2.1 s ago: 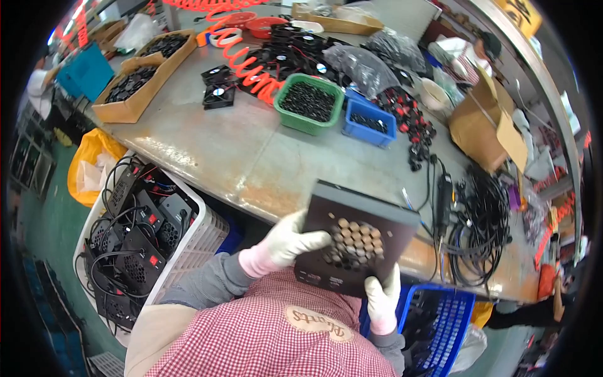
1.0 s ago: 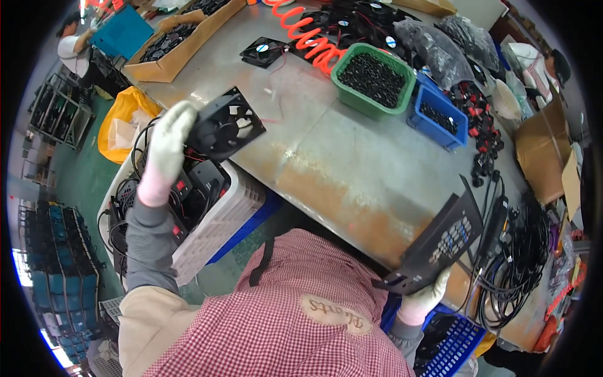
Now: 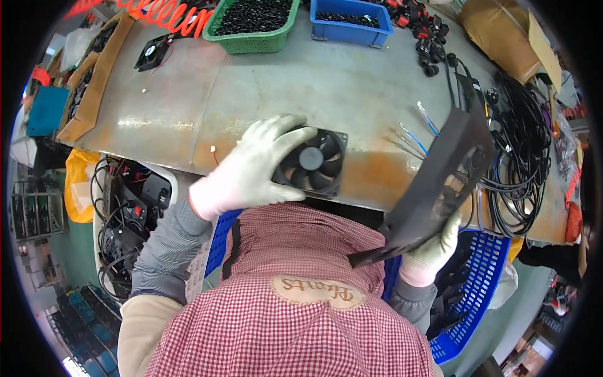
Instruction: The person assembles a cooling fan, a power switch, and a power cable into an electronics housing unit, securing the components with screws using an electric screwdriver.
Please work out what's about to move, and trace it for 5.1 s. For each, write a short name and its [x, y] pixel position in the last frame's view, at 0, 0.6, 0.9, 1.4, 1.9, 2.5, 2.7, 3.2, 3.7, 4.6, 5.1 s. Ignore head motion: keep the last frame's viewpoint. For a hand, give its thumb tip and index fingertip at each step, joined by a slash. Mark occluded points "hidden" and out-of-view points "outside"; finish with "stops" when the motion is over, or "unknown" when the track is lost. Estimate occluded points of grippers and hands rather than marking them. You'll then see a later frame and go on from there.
black metal housing panel with grille: [439, 188] [378, 193] [324, 177] [327, 173] [328, 169] stops
black cooling fan with red wire: [311, 160] [332, 154] stops
black and orange electric screwdriver: [474, 102] [474, 102] [474, 102] [474, 102] [474, 102] [474, 102] [474, 102] [475, 113] [528, 271] [493, 344] [506, 259]
left hand: [295, 193]/[311, 129] [298, 177]/[289, 105] [273, 165]/[268, 125] [277, 167]/[271, 124] [281, 166]/[272, 122] [276, 153]/[274, 117] [254, 149]/[257, 121] [233, 35]/[236, 26] [257, 19]/[261, 14] [271, 14]/[268, 4] [243, 3]/[257, 5]
right hand: [460, 214]/[447, 185] [427, 221]/[430, 190] [374, 201]/[391, 167] [370, 200]/[385, 169] [375, 198]/[386, 166] [382, 207]/[388, 182] [437, 182]/[445, 165] [474, 136]/[492, 114] [531, 273]/[553, 235] [528, 353]/[557, 288] [476, 266]/[503, 193]

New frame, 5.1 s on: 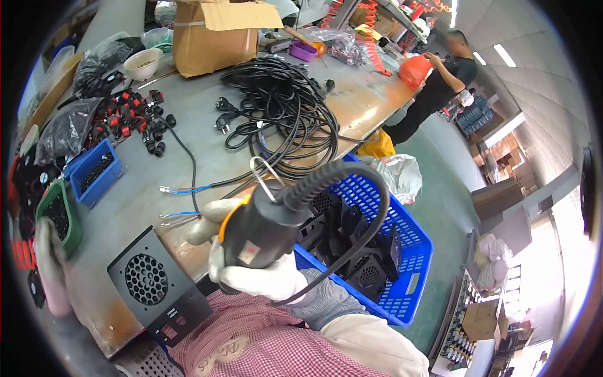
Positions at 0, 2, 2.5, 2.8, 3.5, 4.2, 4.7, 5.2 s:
black and orange electric screwdriver: [259, 231] [162, 280] [106, 268] [98, 249] [75, 234] [132, 204] [270, 276] [263, 326]
left hand: [43, 227]/[49, 219] [146, 320]/[139, 317] [176, 308]/[159, 276] [178, 307]/[156, 269] [180, 306]/[159, 270] [148, 299]/[133, 268] [155, 317]/[169, 310] [140, 289]/[150, 275]
right hand: [221, 275]/[210, 200] [232, 327]/[219, 270] [147, 302]/[108, 199] [134, 279]/[96, 187] [99, 250]/[82, 178] [101, 247]/[79, 189] [253, 325]/[218, 240] [258, 373]/[224, 343]

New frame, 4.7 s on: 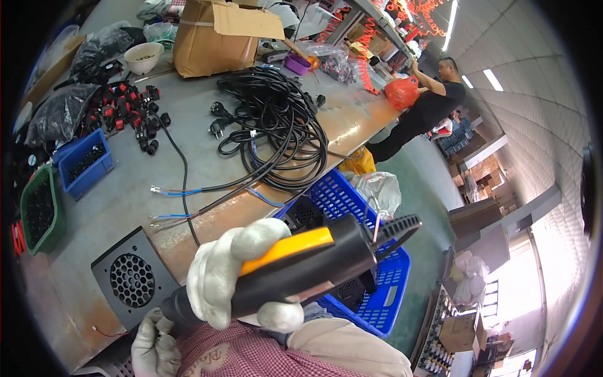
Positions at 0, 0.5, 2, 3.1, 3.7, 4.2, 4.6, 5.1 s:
black and orange electric screwdriver: [278, 271] [265, 321] [95, 260] [89, 257] [247, 303] [242, 309] [224, 297] [141, 298]
small black screw: hidden hidden hidden hidden [193, 307] [205, 308] [183, 294] [158, 288]
left hand: [140, 318]/[154, 312] [127, 288]/[139, 274] [138, 311]/[119, 292] [111, 308]/[98, 289] [147, 321]/[162, 296] [157, 319]/[168, 293] [161, 336]/[155, 307] [165, 314]/[145, 286]
right hand: [255, 320]/[238, 235] [260, 367]/[230, 336] [100, 277]/[65, 197] [83, 259]/[51, 189] [306, 334]/[303, 274] [287, 338]/[284, 275] [261, 332]/[258, 280] [166, 326]/[104, 258]

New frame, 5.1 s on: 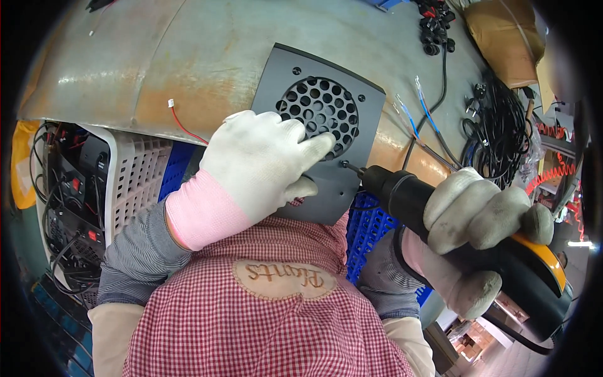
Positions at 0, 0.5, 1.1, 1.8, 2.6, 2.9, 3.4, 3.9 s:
black and orange electric screwdriver: [466, 240] [491, 234] [439, 296] [436, 297] [428, 257] [336, 228] [560, 283] [508, 276]
small black screw: [345, 164] [349, 151] stops
small black screw: hidden hidden hidden [308, 198] [284, 147] [278, 143] hidden hidden
left hand: [301, 184]/[325, 141] [297, 171]/[327, 129] [309, 210]/[318, 178] [321, 230]/[326, 174] [247, 196]/[247, 187] [267, 188]/[275, 186] [265, 176]/[268, 186] [304, 12]/outside
right hand: [470, 308]/[551, 206] [508, 302]/[579, 190] [475, 362]/[506, 323] [469, 366]/[504, 329] [449, 375]/[570, 245] [373, 330]/outside unknown

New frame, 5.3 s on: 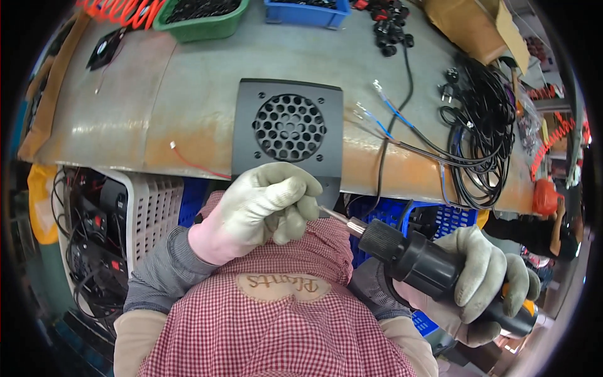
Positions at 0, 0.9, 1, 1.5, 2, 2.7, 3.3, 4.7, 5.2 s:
black and orange electric screwdriver: [443, 273] [429, 270] [421, 262] [403, 248] [400, 244] [509, 231] [432, 100] hidden [431, 105]
left hand: [302, 175]/[312, 189] [287, 206]/[307, 165] [288, 190]/[307, 165] [297, 189]/[309, 167] [297, 188]/[310, 168] [275, 194]/[301, 167] [280, 195]/[303, 172] [365, 6]/[370, 4] [310, 6]/outside
right hand: [489, 336]/[518, 300] [433, 334]/[499, 270] [422, 332]/[494, 260] [389, 322]/[454, 215] [383, 314]/[405, 234] [545, 235]/[555, 183] [426, 90]/[444, 83] [390, 36]/[395, 30] [376, 55]/[387, 50]

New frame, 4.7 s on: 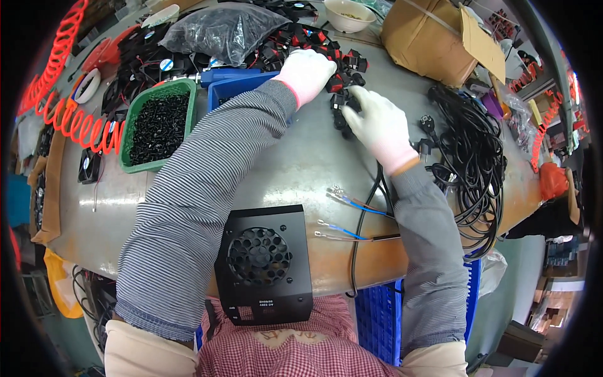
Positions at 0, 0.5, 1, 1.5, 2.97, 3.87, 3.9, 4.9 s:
black metal housing panel with grille: [264, 266] [264, 266] [264, 266] [255, 270] [253, 296] [253, 287] [254, 285] [248, 307]
black cooling fan with red wire: [259, 256] [259, 256] [259, 256] [253, 254] [248, 284] [247, 267] [249, 264] [237, 294]
red rocker power switch: hidden [249, 143] [212, 279] [226, 313] [229, 323] [238, 314] [238, 310] [228, 329]
black plastic cable grommet: hidden [335, 123] [344, 297] hidden hidden hidden hidden hidden
small black screw: [283, 227] [283, 227] [283, 227] [287, 211] [287, 231] [278, 214] [279, 216] [278, 234]
small black screw: [289, 280] [289, 280] [289, 280] [286, 265] [285, 296] [291, 267] [292, 266] [277, 308]
small black screw: [236, 284] [236, 284] [236, 284] [226, 279] [222, 304] hidden hidden [215, 314]
left hand: [317, 73]/[322, 68] [232, 151]/[253, 121] [214, 296]/[206, 262] [225, 320]/[220, 301] [233, 328]/[225, 310] [218, 324]/[224, 299] [217, 317]/[226, 293] [228, 327]/[237, 317]
right hand: [346, 108]/[352, 96] [338, 133]/[348, 122] [369, 276]/[346, 270] [290, 314]/[286, 313] [284, 349]/[301, 346] [305, 328]/[305, 327] [307, 322]/[305, 321] [276, 362]/[288, 361]

